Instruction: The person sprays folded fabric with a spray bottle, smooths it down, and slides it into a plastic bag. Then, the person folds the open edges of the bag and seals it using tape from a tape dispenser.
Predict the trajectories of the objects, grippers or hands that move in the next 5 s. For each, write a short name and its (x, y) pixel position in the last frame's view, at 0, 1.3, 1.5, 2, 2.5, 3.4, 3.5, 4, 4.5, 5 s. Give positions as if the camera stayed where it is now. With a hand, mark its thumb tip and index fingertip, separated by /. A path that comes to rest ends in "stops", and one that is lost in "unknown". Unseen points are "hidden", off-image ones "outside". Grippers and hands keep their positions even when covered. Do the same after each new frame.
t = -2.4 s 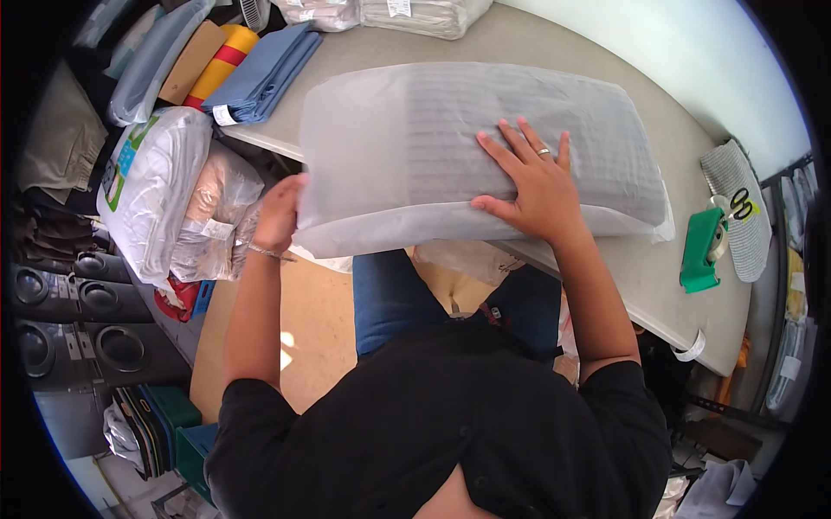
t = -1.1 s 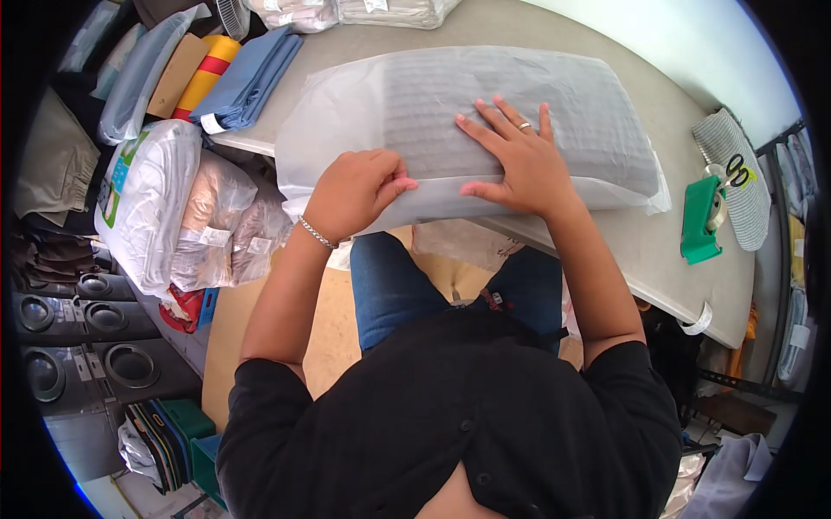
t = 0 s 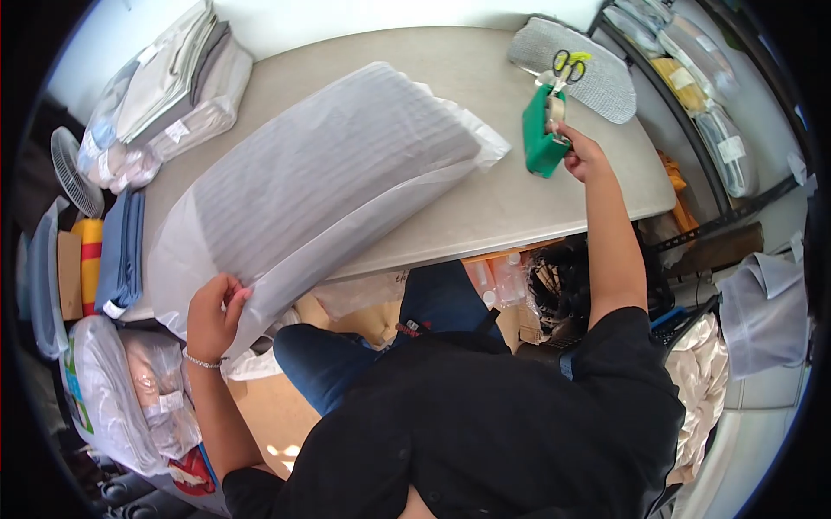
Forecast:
translucent plastic bag with folded gray striped fabric: (325, 188) (317, 187) (314, 184) (313, 182) (304, 182) (301, 176) (301, 176) (301, 174) (302, 178) (320, 158)
strip of clear tape: hidden hidden (553, 162) (509, 195) (248, 273) (239, 269) (239, 268) (243, 273) (258, 269) hidden
left hand: (247, 288)/(234, 293) (245, 288)/(232, 292) (246, 289)/(232, 293) (247, 288)/(234, 289) (242, 284)/(230, 284) (235, 282)/(222, 278) (235, 281)/(222, 278) (235, 279)/(223, 281) (236, 278)/(223, 278) (245, 273)/(235, 274)
right hand: (560, 117)/(553, 127) (547, 163)/(551, 174) (548, 163)/(552, 174) (498, 205)/(507, 213) (253, 274)/(266, 259) (250, 268)/(261, 255) (250, 269)/(261, 255) (250, 269)/(261, 248) (282, 250)/(287, 219) (291, 276)/(262, 261)

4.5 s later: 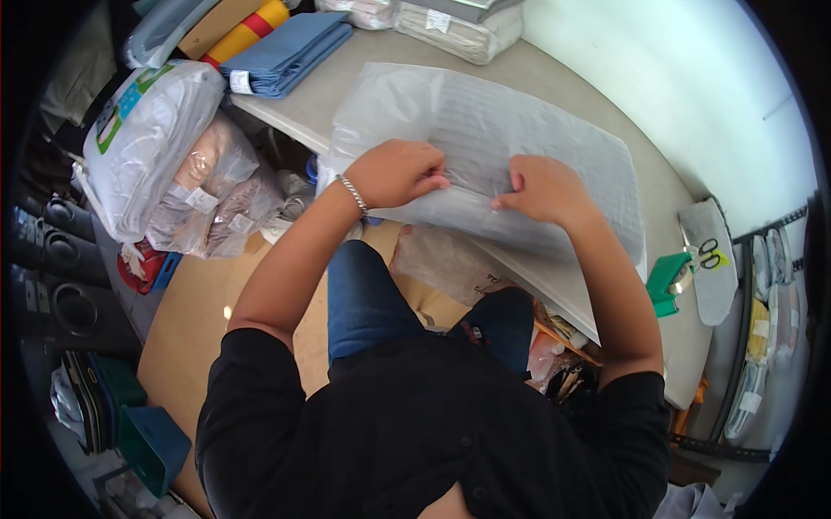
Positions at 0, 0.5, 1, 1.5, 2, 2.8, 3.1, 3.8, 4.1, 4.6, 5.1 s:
translucent plastic bag with folded gray striped fabric: (491, 153) (518, 155) (511, 147) (510, 151) (501, 153) (490, 167) stops
strip of clear tape: hidden hidden hidden hidden hidden hidden hidden hidden (678, 347) (637, 344) (634, 308)
left hand: (444, 181)/(430, 169) (448, 185)/(433, 176) (432, 176)/(429, 150) (410, 164)/(409, 141) (363, 163)/(341, 144) (329, 160)/(329, 164) (303, 140)/(296, 147) (658, 324)/(664, 322) (662, 301)/(665, 313) (671, 312)/(665, 318) (625, 294)/(633, 286)
right hand: (500, 202)/(525, 187) (491, 227)/(483, 194) (455, 220)/(451, 182) (418, 218)/(412, 171) (452, 240)/(453, 182) (558, 250)/(589, 222) (601, 264)/(637, 244) (682, 293)/(675, 293) (666, 363)/(664, 359) (608, 373)/(607, 375) (617, 342)/(617, 341)

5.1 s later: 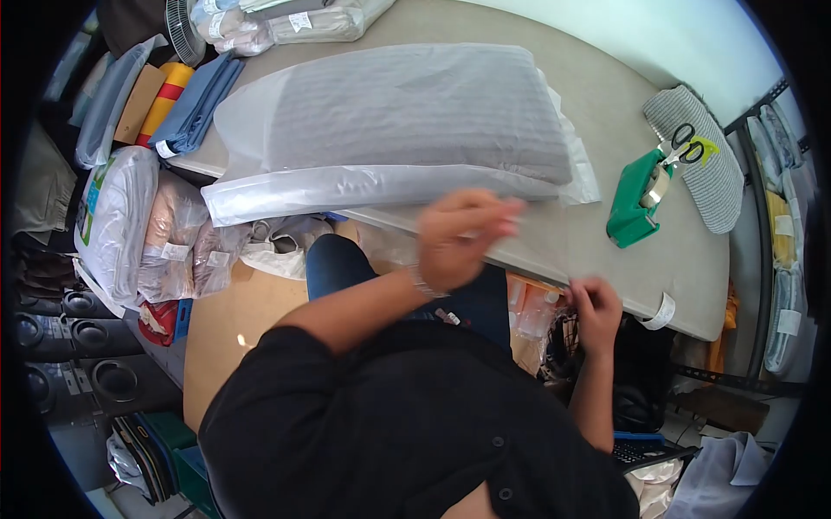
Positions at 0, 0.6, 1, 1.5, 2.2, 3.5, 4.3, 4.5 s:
strip of clear tape: (564, 236) (414, 167) (416, 165) (417, 159) (429, 169) hidden hidden hidden
left hand: (507, 223)/(517, 208) (343, 169)/(314, 157) (349, 162)/(326, 155) (354, 161)/(336, 152) (365, 212)/(353, 163) (238, 212)/(252, 212) (235, 257)/(242, 264) (242, 259)/(246, 246)
right hand: (572, 283)/(572, 283) (489, 169)/(502, 155) (490, 164)/(507, 151) (486, 160)/(506, 150) (401, 196)/(397, 165) (485, 147)/(519, 102) (637, 195)/(645, 200) (629, 190)/(647, 200)

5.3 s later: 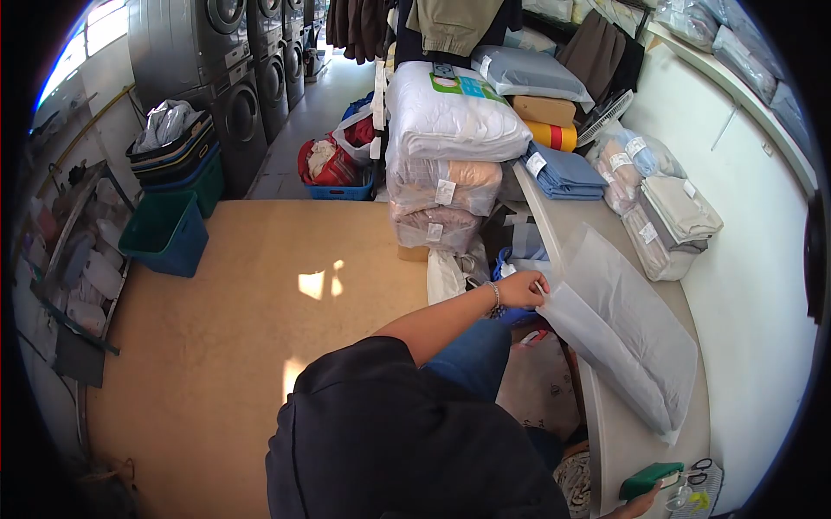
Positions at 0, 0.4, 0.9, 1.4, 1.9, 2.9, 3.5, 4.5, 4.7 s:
translucent plastic bag with folded gray striped fabric: (626, 331) (622, 326) (606, 333) stops
strip of clear tape: hidden hidden hidden (644, 506) (612, 507) (602, 317) (597, 311) stops
left hand: (541, 301)/(544, 291) (549, 279)/(546, 272) (626, 495)/(630, 501) (648, 481)/(638, 498) (652, 488)/(640, 498) (573, 284)/(564, 260) (568, 281)/(563, 279) (566, 283)/(560, 278) (565, 282)/(558, 272)
right hand: (646, 484)/(649, 491) (664, 488)/(653, 485) (660, 485)/(658, 484) (623, 517)/(620, 516) (578, 510)/(577, 513) (630, 345)/(636, 341) (624, 337)/(634, 336) stops

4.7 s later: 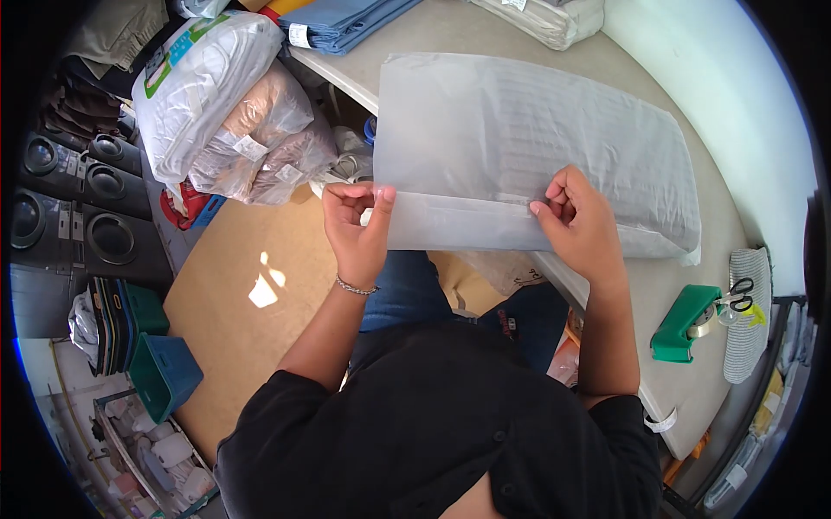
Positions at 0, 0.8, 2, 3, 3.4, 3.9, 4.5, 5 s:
strip of clear tape: (460, 199) (457, 198) (478, 198) (478, 194) hidden hidden hidden hidden
left hand: (389, 189)/(368, 181) (390, 179)/(438, 174) (390, 174)/(403, 195) (363, 167)/(353, 189) (361, 176)/(369, 183) (340, 121)/(441, 130) (327, 122)/(452, 165) (407, 138)/(478, 159)
right hand: (541, 203)/(558, 196) (523, 229)/(526, 209) (552, 263)/(567, 215) (561, 241)/(586, 198) (413, 251)/(408, 189) (455, 257)/(467, 189) (371, 275)/(341, 203) (597, 258)/(635, 224)

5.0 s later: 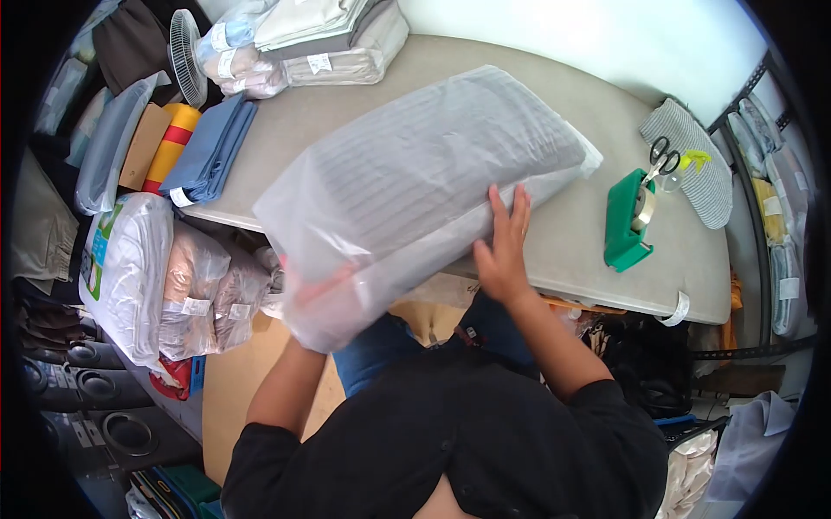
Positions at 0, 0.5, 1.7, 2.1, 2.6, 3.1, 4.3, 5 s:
translucent plastic bag with folded gray striped fabric: (422, 188) (519, 199) (503, 52) hidden hidden hidden (475, 177) (482, 184)
left hand: (282, 246)/(345, 225) (426, 296)/(400, 269) unknown
right hand: (484, 237)/(497, 187) (583, 334)/(625, 290) unknown

